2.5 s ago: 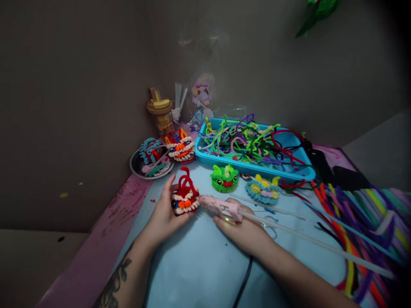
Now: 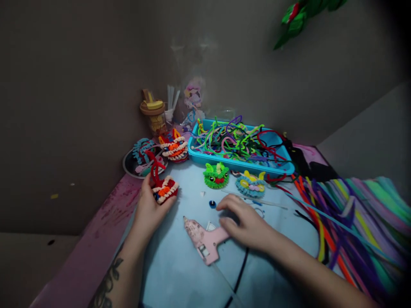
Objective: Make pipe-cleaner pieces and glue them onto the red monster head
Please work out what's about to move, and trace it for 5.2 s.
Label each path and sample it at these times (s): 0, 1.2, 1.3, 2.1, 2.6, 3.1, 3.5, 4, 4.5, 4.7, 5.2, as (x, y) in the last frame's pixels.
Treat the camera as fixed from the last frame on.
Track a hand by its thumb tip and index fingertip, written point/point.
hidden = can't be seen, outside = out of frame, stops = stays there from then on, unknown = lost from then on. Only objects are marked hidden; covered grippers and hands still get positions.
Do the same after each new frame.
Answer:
red pipe-cleaner monster head: (165, 189) (180, 199) (181, 201) (181, 204) (180, 203) (178, 202) (173, 195) stops
dark blue eye bead: (213, 204) (201, 196) (197, 196) (191, 202) (189, 200) (187, 199) (182, 191) (181, 190) (182, 191) hidden hidden
left hand: (174, 194)/(152, 172) (185, 211)/(167, 174) (187, 215)/(168, 175) (187, 219)/(166, 175) (187, 216)/(166, 174) (185, 213)/(164, 173) (179, 208)/(161, 172) (176, 205)/(158, 172) (162, 192)/(151, 173) (164, 193)/(152, 174) (167, 196)/(155, 174)
right hand: (226, 222)/(215, 214) (207, 192)/(205, 197) (203, 192)/(201, 197) (193, 196)/(195, 197) (193, 196)/(191, 195) (199, 208)/(187, 200) (193, 196)/(186, 195) (190, 197)/(180, 193) (186, 189)/(184, 191) stops

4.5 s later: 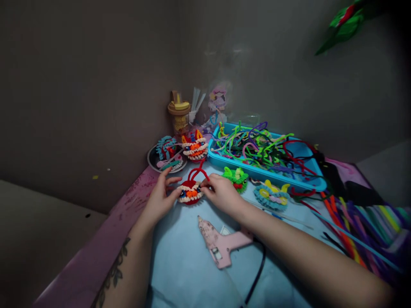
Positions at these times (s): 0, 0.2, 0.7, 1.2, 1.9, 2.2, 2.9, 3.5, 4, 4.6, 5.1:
red pipe-cleaner monster head: (190, 192) (191, 193) (191, 194) (191, 193) (188, 194) (189, 194) (191, 194) (190, 194) (190, 193) (202, 191) (202, 191)
pink hot glue gun: (219, 243) (219, 243) (219, 243) (219, 243) (219, 243) (219, 243) (219, 243) (219, 243) (219, 244) (277, 202) (183, 247)
dark blue eye bead: (199, 189) hidden hidden hidden hidden hidden (199, 190) (199, 190) (199, 189) (211, 188) (211, 188)
left hand: (181, 187)/(172, 169) (183, 189)/(173, 169) (186, 192)/(176, 170) (186, 192)/(178, 171) (194, 193)/(180, 171) (191, 192)/(178, 168) (180, 192)/(180, 184) (187, 203)/(183, 180) (189, 205)/(182, 170) (195, 197)/(188, 171) unknown
right hand: (204, 188)/(201, 190) (202, 188)/(200, 190) (202, 190)/(200, 192) (203, 191)/(199, 191) (198, 191)/(195, 192) (197, 191)/(195, 192) (210, 198)/(198, 189) (213, 198)/(200, 190) (246, 244)/(220, 224) (278, 231)/(252, 215) (192, 288)/(194, 234)

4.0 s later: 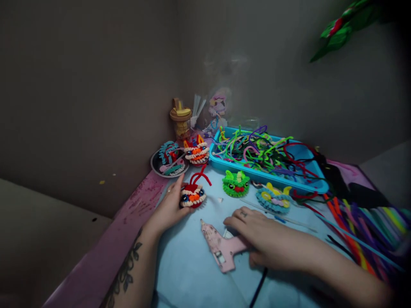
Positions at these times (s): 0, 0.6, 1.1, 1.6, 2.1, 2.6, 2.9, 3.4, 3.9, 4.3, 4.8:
red pipe-cleaner monster head: (193, 197) (204, 194) stops
pink hot glue gun: (222, 247) (278, 204) (187, 250) (151, 200) (150, 201) stops
dark blue eye bead: (201, 192) (213, 191) stops
left hand: (192, 209)/(184, 174) (198, 201)/(190, 175) unknown
right hand: (249, 247)/(223, 227) (279, 233)/(254, 218) (196, 289)/(197, 237) (219, 252)/(209, 255) (234, 217)/(226, 218) (224, 213)/(213, 194) (224, 215)/(212, 196) (226, 209)/(217, 190) (225, 202)/(217, 188) (223, 200)/(215, 187) (226, 202)/(217, 185)

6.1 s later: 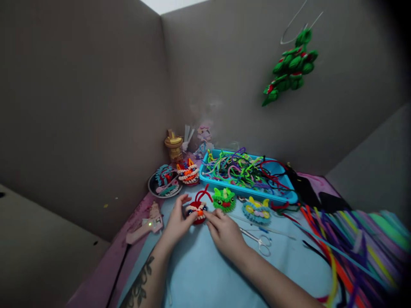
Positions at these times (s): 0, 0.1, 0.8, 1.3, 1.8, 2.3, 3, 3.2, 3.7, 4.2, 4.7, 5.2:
bundle of pastel pipe cleaners: (379, 240) (379, 240) (379, 240) (379, 240) (379, 240) outside (352, 280) (366, 286) (392, 302) (317, 265) (302, 261) (317, 270)
cream pipe cleaner: hidden hidden hidden hidden hidden hidden hidden hidden hidden hidden (298, 271) outside
left hand: (195, 212)/(188, 196) (197, 211)/(189, 196) (177, 201)/(176, 197) (189, 212)/(190, 207) (194, 213)/(191, 212) (192, 214)/(189, 213) (194, 214)/(189, 212) (193, 213)/(189, 211) (205, 225)/(199, 221) (314, 268)/(308, 265) (309, 258)/(293, 258) (306, 297)/(292, 297)
right hand: (210, 222)/(202, 213) (208, 224)/(201, 212) (221, 249)/(221, 252) outside/(401, 283) (375, 268)/(367, 266) (378, 278)/(407, 269) (333, 293)/(312, 253) (370, 296)/(340, 255) outside/(407, 275) outside/(340, 284) outside/(312, 276) (338, 295)/(336, 266)

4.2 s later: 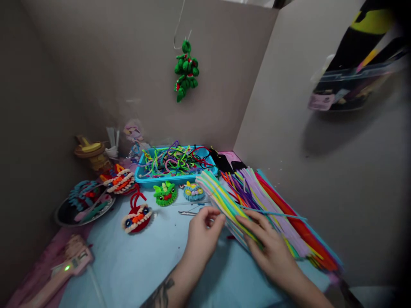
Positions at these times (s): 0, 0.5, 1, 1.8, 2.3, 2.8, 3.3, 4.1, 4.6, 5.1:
bundle of pastel pipe cleaners: (231, 214) (221, 214) (229, 213) (294, 189) (251, 189) stops
cream pipe cleaner: hidden (219, 225) (221, 253) (166, 240) (163, 239) (191, 235) (177, 252) (165, 237) (134, 277) (151, 254)
left hand: (223, 217)/(221, 217) (221, 212)/(216, 218) (221, 241)/(215, 247) (161, 227)/(158, 236) (158, 224)/(156, 231) (194, 219)/(191, 223) (193, 223)/(194, 229) (112, 274)/(118, 279) (170, 248)/(175, 235) (190, 226)/(191, 227)
right hand: (250, 234)/(237, 218) (239, 238)/(227, 223) (241, 226)/(239, 208) (301, 200)/(298, 189) (229, 203)/(223, 197) (207, 195)/(202, 189) (210, 207)/(201, 206) (210, 209)/(204, 211) (192, 231)/(186, 233) (209, 201)/(205, 202)

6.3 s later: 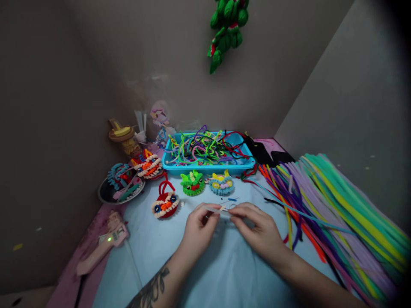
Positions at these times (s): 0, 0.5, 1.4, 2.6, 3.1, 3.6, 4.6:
cream pipe cleaner: (217, 212) (217, 216) (221, 218) (225, 217) (225, 216) (227, 214) (197, 234)
thin metal rod: (222, 211) (222, 210) (219, 212) (223, 209) (223, 210) (224, 209) (220, 243)
left hand: (217, 213)/(221, 211) (221, 218)/(227, 216) (229, 218)/(227, 220) (226, 222)/(230, 226) (227, 221)/(229, 226) (227, 221)/(228, 222) (227, 226)/(225, 231)
right hand: (234, 216)/(229, 213) (232, 218)/(228, 216) (236, 218)/(224, 212) (233, 215)/(229, 215) (232, 216)/(227, 218) (234, 212)/(234, 223) (231, 233)/(231, 235)

